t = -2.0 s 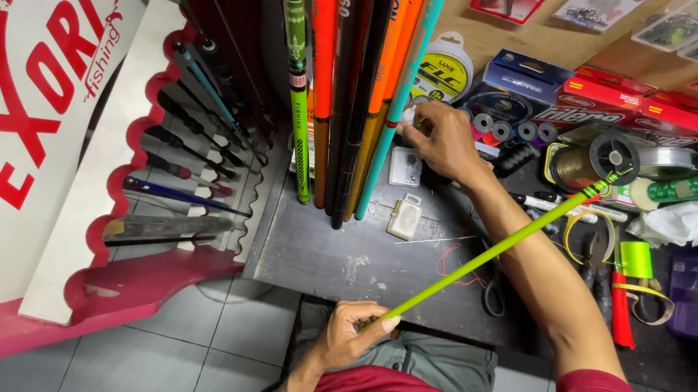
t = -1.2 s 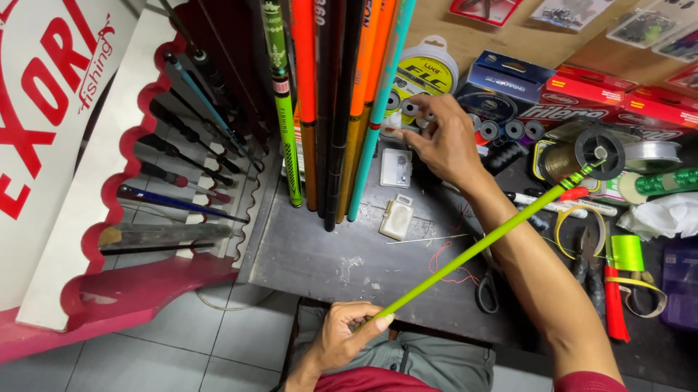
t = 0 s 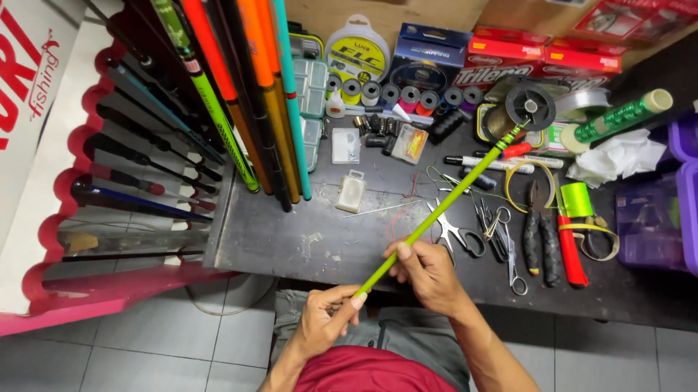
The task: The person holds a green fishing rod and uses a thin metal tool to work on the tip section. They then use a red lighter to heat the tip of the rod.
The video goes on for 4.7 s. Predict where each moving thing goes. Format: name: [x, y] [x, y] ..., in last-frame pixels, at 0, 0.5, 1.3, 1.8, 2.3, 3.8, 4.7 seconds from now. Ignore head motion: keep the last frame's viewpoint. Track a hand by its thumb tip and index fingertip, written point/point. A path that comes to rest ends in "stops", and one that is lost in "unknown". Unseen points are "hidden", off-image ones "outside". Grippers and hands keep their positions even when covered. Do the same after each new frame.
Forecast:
lime green fishing rod: [420, 231] [373, 270] [314, 266] [316, 244] [320, 239] stops
thin metal needle tool: [381, 209] [381, 209] [367, 211] [400, 194] [424, 177] [402, 157] [388, 167]
left hand: [361, 299]/[370, 295] [386, 256]/[391, 231] [326, 234]/[338, 229] [328, 216]/[340, 215] [334, 211]/[347, 210] [333, 219]/[341, 212] [329, 217]/[335, 212]
right hand: [402, 248]/[386, 257] [356, 287]/[356, 306] [388, 206]/[390, 200] [412, 184]/[411, 185] [430, 170]/[424, 167] [410, 160]/[406, 162] [395, 169]/[393, 169]

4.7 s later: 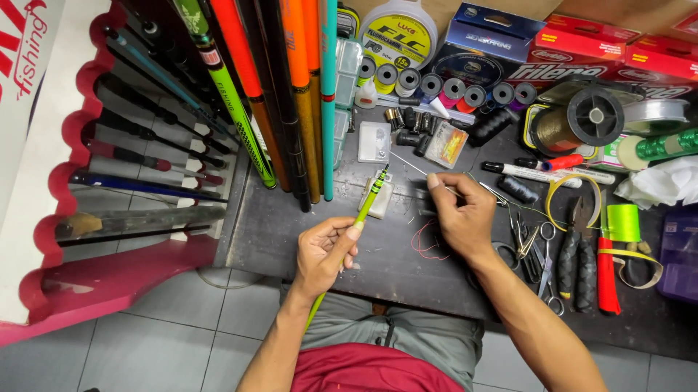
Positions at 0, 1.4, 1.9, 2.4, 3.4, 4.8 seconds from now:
thin metal needle tool: [420, 171] [420, 176] [420, 176] [421, 177] [411, 188] [419, 177]
left hand: [355, 231]/[362, 224] [357, 213]/[361, 207] stops
right hand: [432, 180]/[431, 180] [426, 178]/[425, 181] [425, 179]/[425, 181] [425, 180]/[424, 181] [425, 197]/[427, 197] [424, 180]/[423, 182]

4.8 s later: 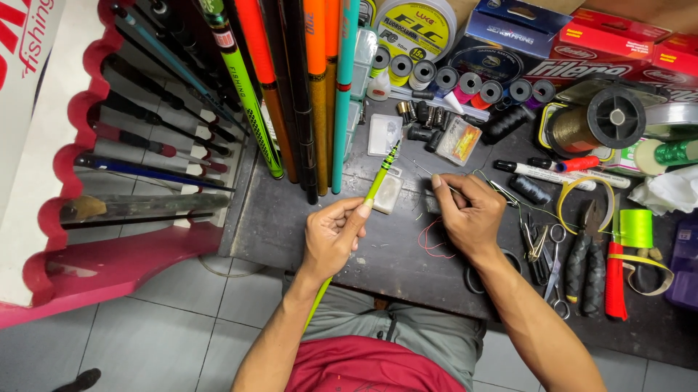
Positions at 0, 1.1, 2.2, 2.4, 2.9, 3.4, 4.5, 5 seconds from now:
thin metal needle tool: [432, 174] [424, 186] [431, 172] [432, 175] [431, 175] [433, 179] [422, 183] [431, 171]
right hand: [436, 178]/[435, 179] [437, 198]/[438, 198] [440, 178]/[439, 179] [436, 179]/[435, 181] [434, 180]/[433, 181] [449, 193]/[451, 194] [436, 196]/[439, 194] [443, 178]/[441, 180]

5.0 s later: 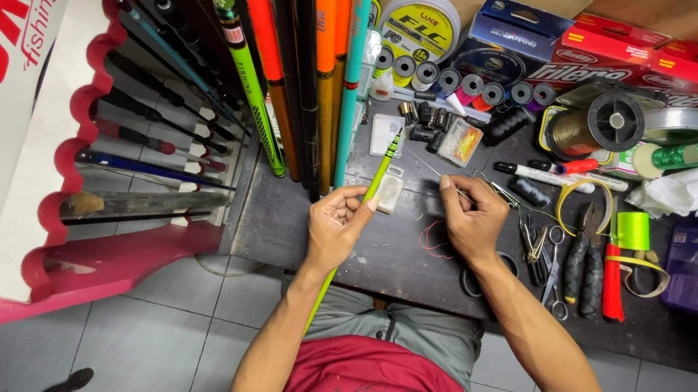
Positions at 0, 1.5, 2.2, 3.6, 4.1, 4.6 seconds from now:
thin metal needle tool: [434, 171] [424, 178] [421, 177] [435, 173] [421, 178] [422, 177]
right hand: [445, 178]/[444, 179] [439, 193]/[440, 192] [437, 191]/[438, 189] [444, 178]/[441, 180] [438, 192]/[438, 191] [439, 192]/[439, 190]

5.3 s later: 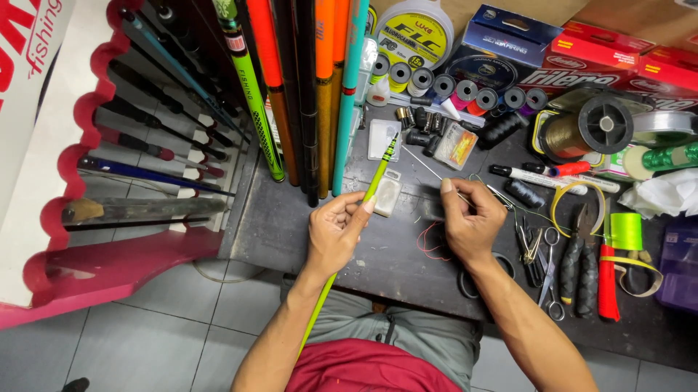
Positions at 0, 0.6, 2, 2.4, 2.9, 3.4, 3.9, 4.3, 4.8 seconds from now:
lime green fishing rod: [348, 240] [350, 240] [355, 236] [354, 237] [357, 236] [357, 235] [361, 243] [374, 253] [381, 250]
thin metal needle tool: [432, 171] [432, 177] [434, 178] [432, 175] [456, 171] [464, 165] [453, 161] [458, 165] [478, 155]
left hand: [371, 206]/[371, 196] [373, 209]/[371, 201] [380, 213]/[365, 209] [380, 213]/[364, 209] [378, 214]/[373, 219] [376, 215]/[379, 219] [383, 220]/[385, 223] [394, 235]/[396, 237] [409, 231]/[409, 198]
right hand: [447, 182]/[446, 183] [438, 183]/[437, 184] [440, 183]/[440, 186] [440, 183]/[439, 186] [462, 181]/[453, 175] [456, 188]/[456, 179] [433, 174]/[424, 163] [431, 177]/[426, 182] [453, 158]/[445, 164]

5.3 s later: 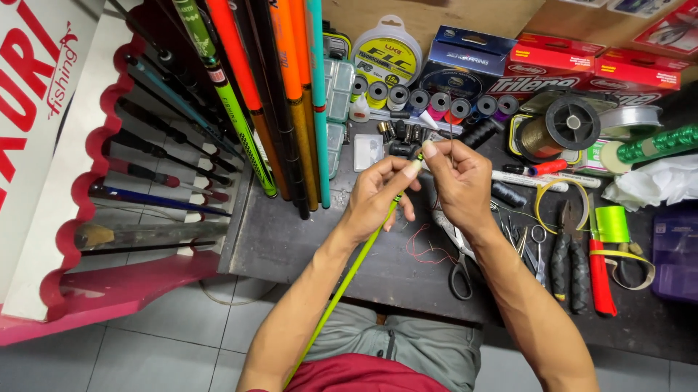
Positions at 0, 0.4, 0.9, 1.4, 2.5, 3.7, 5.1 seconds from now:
lime green fishing rod: [361, 257] [342, 250] stops
thin metal needle tool: [450, 139] [431, 163] [414, 180] [411, 179] [418, 175] [412, 189] [408, 181]
left hand: [414, 171]/[420, 172] [378, 175]/[385, 181] [380, 190]/[385, 195] [379, 194]/[384, 200] [376, 193]/[385, 196] [373, 191]/[387, 194] [372, 191]/[384, 191]
right hand: [427, 147]/[422, 157] [438, 166]/[424, 169] [415, 183]/[414, 183] [412, 181]/[410, 179] [429, 186]/[429, 182] [423, 200]/[424, 196] [411, 185]/[410, 183]

